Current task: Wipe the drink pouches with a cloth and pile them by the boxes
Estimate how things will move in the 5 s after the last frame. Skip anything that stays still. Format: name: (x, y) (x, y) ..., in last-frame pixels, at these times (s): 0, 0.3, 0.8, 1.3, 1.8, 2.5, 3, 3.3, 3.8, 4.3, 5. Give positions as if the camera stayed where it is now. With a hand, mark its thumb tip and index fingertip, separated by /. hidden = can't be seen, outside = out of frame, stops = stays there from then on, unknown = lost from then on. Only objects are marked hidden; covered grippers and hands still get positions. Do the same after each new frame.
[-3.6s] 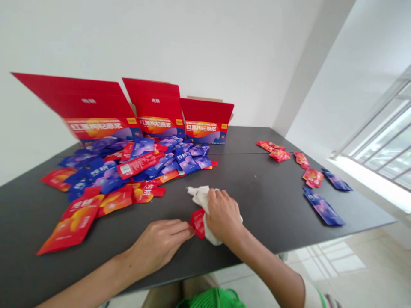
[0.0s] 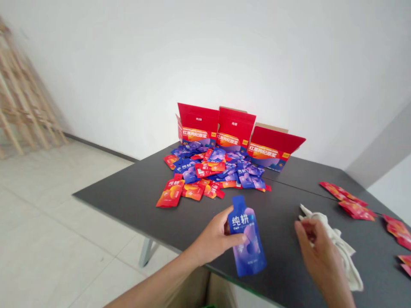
white cloth: (335, 246) (322, 239) (317, 234) (271, 227) (259, 233) (276, 225) (254, 236) (288, 233) (254, 251) (269, 229) (246, 241)
blue drink pouch: (246, 238) (247, 235) (248, 226) (258, 239) (252, 238) (260, 239) (262, 238) (264, 232) (262, 245) (255, 245) (262, 241)
left hand: (251, 241)/(249, 218) (243, 221)/(238, 237) (246, 224)/(242, 227) (250, 237)/(245, 241) (250, 240)/(247, 241) (252, 240)/(249, 240) (250, 240)/(249, 242) (251, 227)/(248, 230) (242, 259)/(251, 265) stops
right hand: (298, 225)/(301, 226) (317, 238)/(336, 234) (315, 230)/(319, 237) (269, 237)/(274, 228) (263, 238)/(267, 230) (273, 238)/(276, 233) (262, 242)/(265, 233) (292, 226)/(294, 232) (264, 258)/(262, 244) (267, 243)/(268, 232) (257, 244)/(258, 232)

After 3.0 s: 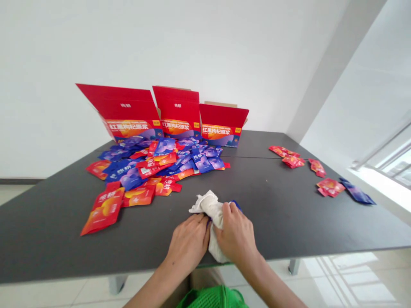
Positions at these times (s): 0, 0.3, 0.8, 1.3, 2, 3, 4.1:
white cloth: (213, 218) (244, 201) (212, 234) (226, 206) (205, 227) (255, 209) (210, 214)
blue drink pouch: (222, 216) (219, 211) (221, 222) (214, 225) (219, 219) (215, 216) (215, 219)
left hand: (211, 223)/(211, 224) (206, 212)/(207, 215) (203, 245)/(213, 246) (202, 248)/(213, 243) (202, 248)/(212, 245) (220, 231)/(216, 195) (207, 235)/(214, 212)
right hand: (222, 220)/(224, 210) (247, 194)/(249, 198) (223, 234)/(221, 222) (226, 219)/(226, 209) (218, 224)/(217, 212) (257, 204)/(259, 208) (216, 216)/(218, 205)

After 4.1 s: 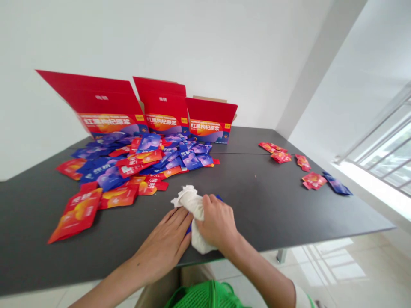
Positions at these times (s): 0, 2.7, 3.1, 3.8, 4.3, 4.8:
white cloth: (196, 214) (273, 186) (273, 186) (269, 184) (202, 201) (205, 198)
blue drink pouch: (202, 217) (125, 157) stops
red drink pouch: (314, 181) (257, 181) (172, 214) (174, 213) (179, 219) (181, 214)
left hand: (193, 235)/(201, 211) (164, 208)/(164, 188) (190, 221)/(194, 207) (188, 219)/(186, 207) (195, 224)/(189, 212) (195, 226)/(190, 212)
right hand: (203, 214)/(205, 204) (268, 191)/(261, 186) (202, 229)/(188, 223) (265, 184)/(268, 181) (205, 208)/(204, 201) (209, 208)/(206, 203)

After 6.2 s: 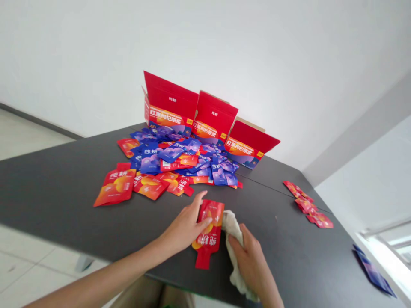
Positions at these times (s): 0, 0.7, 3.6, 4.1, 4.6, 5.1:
white cloth: (235, 244) (248, 224) (305, 240) stops
red drink pouch: (209, 229) (211, 229) (176, 149) stops
red drink pouch: (320, 220) (320, 220) (324, 214) (321, 222) (264, 246) (218, 237)
left hand: (210, 219)/(209, 197) (205, 240)/(214, 213) unknown
right hand: (233, 239)/(232, 240) (246, 224)/(244, 224) (308, 213)/(309, 212) (316, 231)/(313, 226) (286, 261)/(276, 248) (276, 229)/(280, 217)

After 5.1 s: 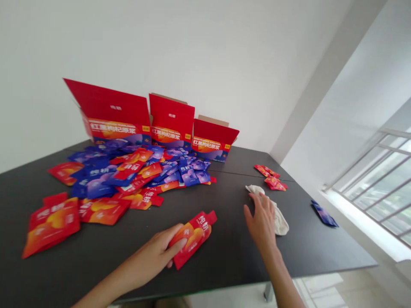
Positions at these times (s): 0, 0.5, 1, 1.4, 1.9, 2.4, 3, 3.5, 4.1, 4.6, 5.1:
white cloth: (274, 212) (202, 232) (221, 204) (214, 209) (201, 214) (199, 224) (201, 222) (217, 207) (221, 217) (186, 234) (206, 208)
red drink pouch: (193, 237) (207, 238) (205, 231) (202, 234) (198, 235) (197, 235) (196, 235) (202, 231) (193, 234) (190, 236) (192, 238)
left hand: (186, 239)/(187, 229) (195, 242)/(194, 236) (197, 244)/(193, 239) (198, 242)/(193, 237) (195, 241)/(192, 235) (194, 243)/(191, 236) (194, 242)/(191, 236) (196, 243)/(190, 240) (188, 247)/(190, 219) (189, 253)/(193, 228) (188, 253)/(193, 225)
right hand: (246, 210)/(249, 199) (213, 240)/(214, 228) (215, 225)/(216, 219) (211, 223)/(212, 218) (203, 227)/(205, 221) (204, 229)/(204, 221) (205, 232)/(205, 223) (216, 220)/(217, 217) (223, 227)/(224, 230) (194, 238)/(194, 228) (203, 227)/(204, 219)

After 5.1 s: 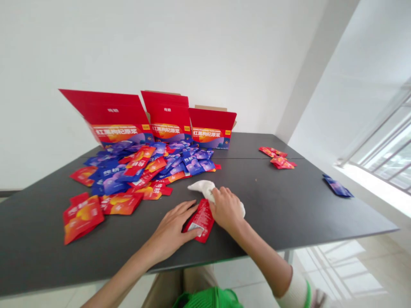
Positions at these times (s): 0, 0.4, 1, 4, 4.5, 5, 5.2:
white cloth: (209, 192) (196, 211) (205, 196) (260, 196) stops
red drink pouch: (201, 221) (200, 225) (201, 224) hidden (71, 161) stops
red drink pouch: (282, 163) (282, 163) (282, 163) (282, 163) (278, 160) (247, 189) (208, 213)
right hand: (209, 210)/(210, 203) (204, 217)/(203, 210) (207, 214)/(206, 208) (273, 169)/(276, 168) (274, 163)/(276, 161) (259, 183)/(252, 184) (221, 205)/(216, 212)

